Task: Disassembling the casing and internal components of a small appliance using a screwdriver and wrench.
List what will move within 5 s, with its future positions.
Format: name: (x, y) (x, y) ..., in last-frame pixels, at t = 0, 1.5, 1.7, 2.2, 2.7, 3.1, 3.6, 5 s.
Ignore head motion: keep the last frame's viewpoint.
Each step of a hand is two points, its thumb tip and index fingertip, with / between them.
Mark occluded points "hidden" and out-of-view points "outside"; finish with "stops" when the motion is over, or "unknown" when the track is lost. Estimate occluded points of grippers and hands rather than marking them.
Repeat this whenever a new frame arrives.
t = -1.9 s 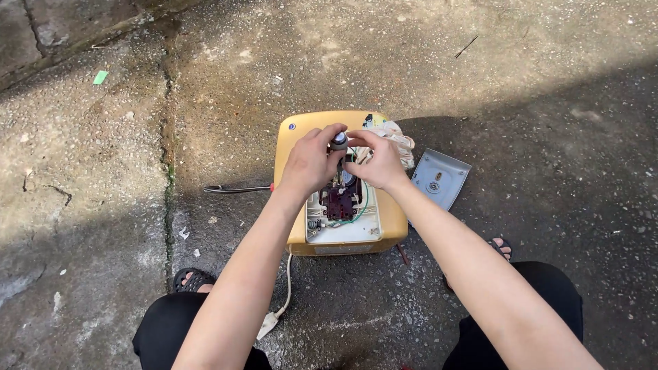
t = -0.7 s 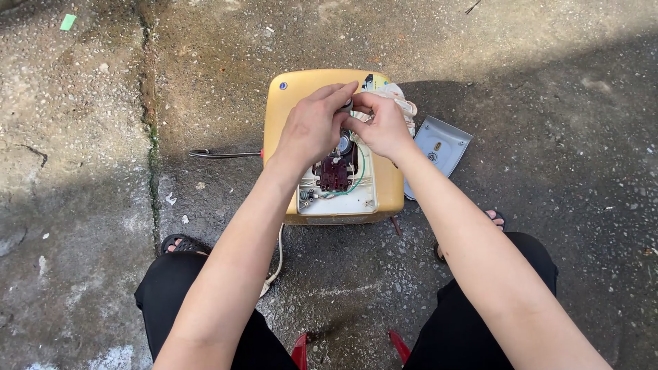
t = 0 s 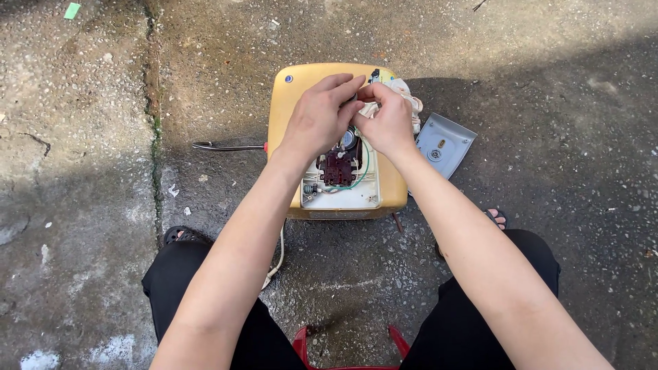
grey and blue screwdriver: (354, 100) (352, 95) (368, 102) (370, 102) (369, 105) (365, 106) (367, 109) (352, 119)
left hand: (358, 104)/(364, 82) (338, 118)/(366, 72) (348, 107)/(368, 86) (362, 119)/(379, 86) (222, 47)/(186, 4) (264, 65)/(236, 23) (78, 29)/(95, 9) (332, 125)/(342, 86)
right hand: (353, 107)/(354, 95) (353, 114)/(353, 89) (358, 112)/(358, 87) (366, 119)/(367, 93) (351, 118)/(359, 94) (345, 120)/(366, 99) (348, 125)/(367, 106) (338, 135)/(355, 115)

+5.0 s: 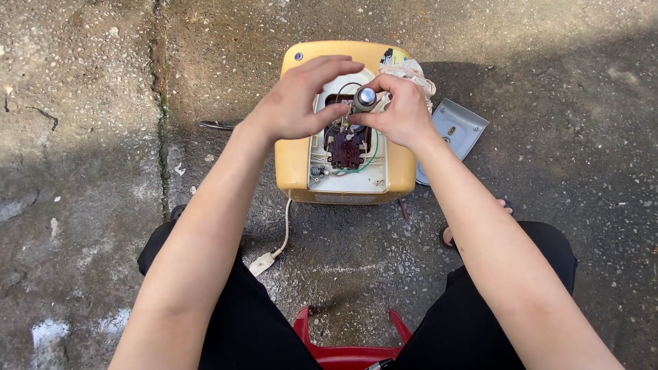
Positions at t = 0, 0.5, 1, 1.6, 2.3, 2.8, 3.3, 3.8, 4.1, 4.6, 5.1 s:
grey and blue screwdriver: (364, 101) (358, 99) (353, 98) (351, 96) (352, 83) (354, 88) (335, 91) (332, 88) (334, 93) (314, 69) (293, 75)
metal combination wrench: hidden (425, 128) (471, 60) hidden hidden hidden (421, 148) (414, 131) (410, 133) hidden hidden
left hand: (344, 106)/(356, 65) (356, 108)/(369, 92) (352, 105)/(365, 86) (374, 107)/(340, 88) (364, 100)/(356, 65) (372, 104)/(354, 72) (365, 92)/(324, 87) (345, 94)/(333, 68) (351, 98)/(336, 74) (325, 72)/(303, 47) (327, 57)/(332, 61)
right hand: (349, 117)/(367, 97) (376, 87)/(374, 58) outside (357, 116)/(346, 90) (363, 104)/(362, 90) (363, 110)/(358, 93) (356, 128)/(357, 124) (350, 133)/(349, 131) (344, 131)/(347, 130) (349, 109)/(351, 105) (374, 84)/(374, 82)

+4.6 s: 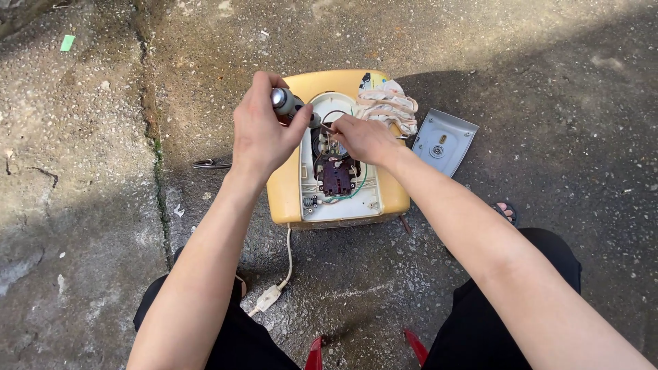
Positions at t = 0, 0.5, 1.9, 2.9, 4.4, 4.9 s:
grey and blue screwdriver: (293, 107) (273, 115) (230, 93) (255, 115) (309, 143) (296, 150)
left hand: (304, 108)/(280, 88) (304, 95)/(310, 97) (288, 83)/(288, 88) (303, 117)/(302, 118) (322, 157)/(313, 158) (318, 162)/(317, 157)
right hand: (335, 136)/(338, 131) (355, 112)/(355, 110) (440, 164)/(441, 165) (342, 147)/(342, 147) unknown

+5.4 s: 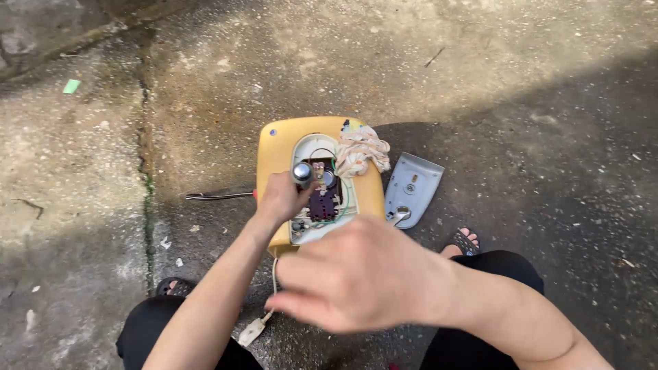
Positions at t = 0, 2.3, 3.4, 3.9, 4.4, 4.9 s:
grey and blue screwdriver: (302, 175) (312, 187) (398, 118) (428, 115) (406, 123) (376, 145)
metal combination wrench: (396, 219) (377, 193) (383, 174) (395, 171) (390, 181) (359, 201)
right hand: (262, 294)/(302, 280) (315, 198)/(318, 187) (374, 119)/(375, 123) (408, 103)/(406, 111) (382, 123)/(382, 127) (357, 133)/(353, 143)

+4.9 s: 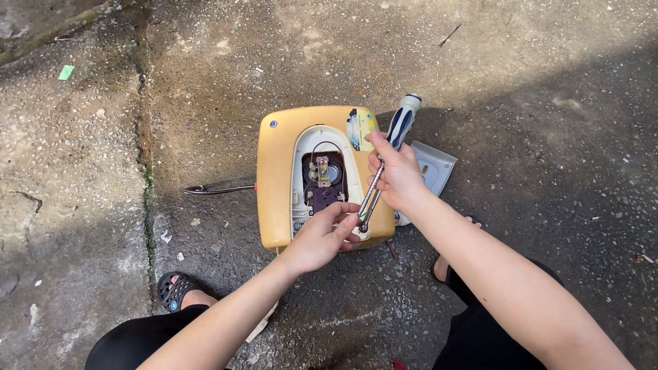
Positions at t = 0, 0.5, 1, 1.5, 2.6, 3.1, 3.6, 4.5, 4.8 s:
grey and blue screwdriver: (394, 142) (371, 165) (375, 181) (470, 161) (476, 131) (473, 132) (411, 168) (397, 184) (397, 187)
metal combination wrench: (374, 203) (361, 235) (387, 253) (477, 207) (457, 184) (465, 194) (417, 207) (424, 231) (424, 233)
stained white rag: (402, 216) (402, 216) (402, 216) (412, 190) (458, 97) (322, 72) (286, 138) (273, 188) (272, 183)
yellow water heater: (325, 179) (325, 179) (325, 179) (325, 179) (325, 179) (325, 179) (331, 179) (330, 207) (327, 206)
left hand: (357, 215)/(358, 212) (361, 229)/(360, 226) (360, 194)/(363, 188) (427, 215)/(433, 219) (434, 39)/(420, 41) outside (302, 146)/(263, 134) (296, 194)/(256, 181) (278, 186)/(252, 176)
right hand: (372, 129)/(368, 139) (351, 158)/(348, 168) (357, 182)/(365, 199) (451, 150)/(456, 165) (473, 124)/(468, 132) (465, 122)/(456, 131) (397, 166)/(405, 176) (389, 188)/(397, 195) (385, 191)/(395, 193)

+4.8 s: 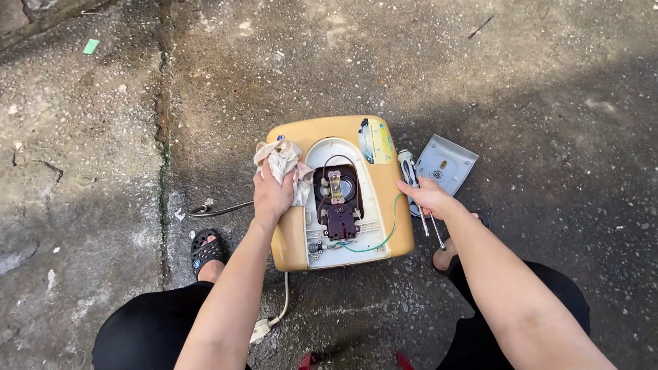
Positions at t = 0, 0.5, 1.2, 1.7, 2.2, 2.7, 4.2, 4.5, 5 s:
grey and blue screwdriver: (411, 180) (410, 186) (395, 180) (328, 184) (300, 179) (289, 181) (292, 214) (290, 206) (304, 201)
metal combination wrench: (436, 228) (444, 232) (436, 249) hidden hidden hidden (380, 197) (353, 181) (345, 185)
stained white rag: (285, 166) (277, 167) (286, 140) (269, 148) stops
yellow water heater: (338, 193) (332, 191) (320, 192) stops
left hand: (290, 170)/(265, 159) (281, 173)/(262, 163) (302, 164)/(285, 143) (346, 195)/(338, 168) (322, 189)/(312, 171) (316, 183)/(315, 174) (307, 203)/(306, 193) (310, 197)/(307, 188) (325, 210)/(325, 197)
right hand: (398, 182)/(408, 186) (393, 191)/(407, 196) (377, 188)/(393, 209) (342, 195)/(340, 182) (336, 192)/(334, 183) (334, 189)/(355, 178) (368, 175)/(355, 155) (362, 163)/(348, 151) (356, 206)/(347, 190)

